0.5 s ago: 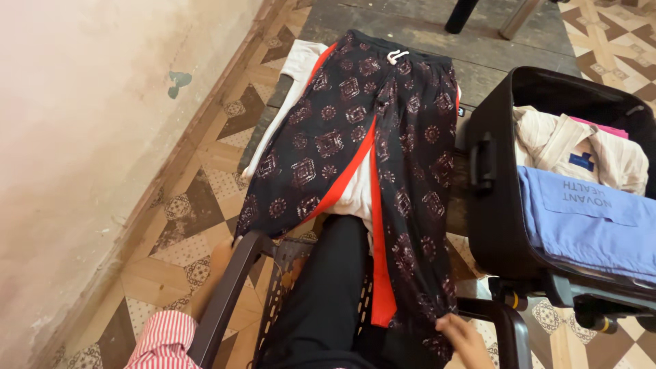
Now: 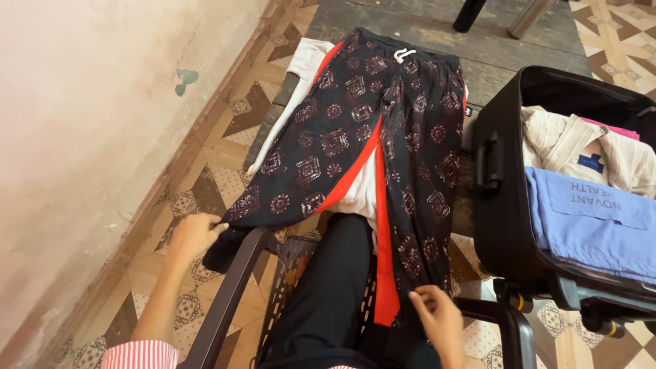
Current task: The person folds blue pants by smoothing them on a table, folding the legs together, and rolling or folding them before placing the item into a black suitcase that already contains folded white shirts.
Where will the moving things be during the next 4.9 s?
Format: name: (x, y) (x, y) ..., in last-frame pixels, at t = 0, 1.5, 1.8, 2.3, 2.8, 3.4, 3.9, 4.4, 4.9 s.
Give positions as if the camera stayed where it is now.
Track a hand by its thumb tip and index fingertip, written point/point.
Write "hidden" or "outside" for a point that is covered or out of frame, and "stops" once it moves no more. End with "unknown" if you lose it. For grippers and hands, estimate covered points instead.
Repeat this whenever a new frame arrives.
black patterned drawstring pants: (387, 128) (388, 167) (388, 169) (385, 163) stops
left hand: (225, 225)/(219, 224) (320, 298)/(297, 283) (323, 336)/(315, 312) (317, 352)/(294, 332) (335, 179)/(330, 165) (323, 165)/(322, 152) (310, 163)/(311, 154) (379, 254)/(376, 205) (370, 311)/(379, 285)
right hand: (412, 294)/(419, 291) (353, 306)/(368, 280) (353, 336)/(363, 293) (366, 321)/(381, 283) (405, 243)/(420, 226) (406, 243)/(419, 228) (407, 242)/(421, 228) (410, 241)/(425, 228) (431, 302)/(443, 295)

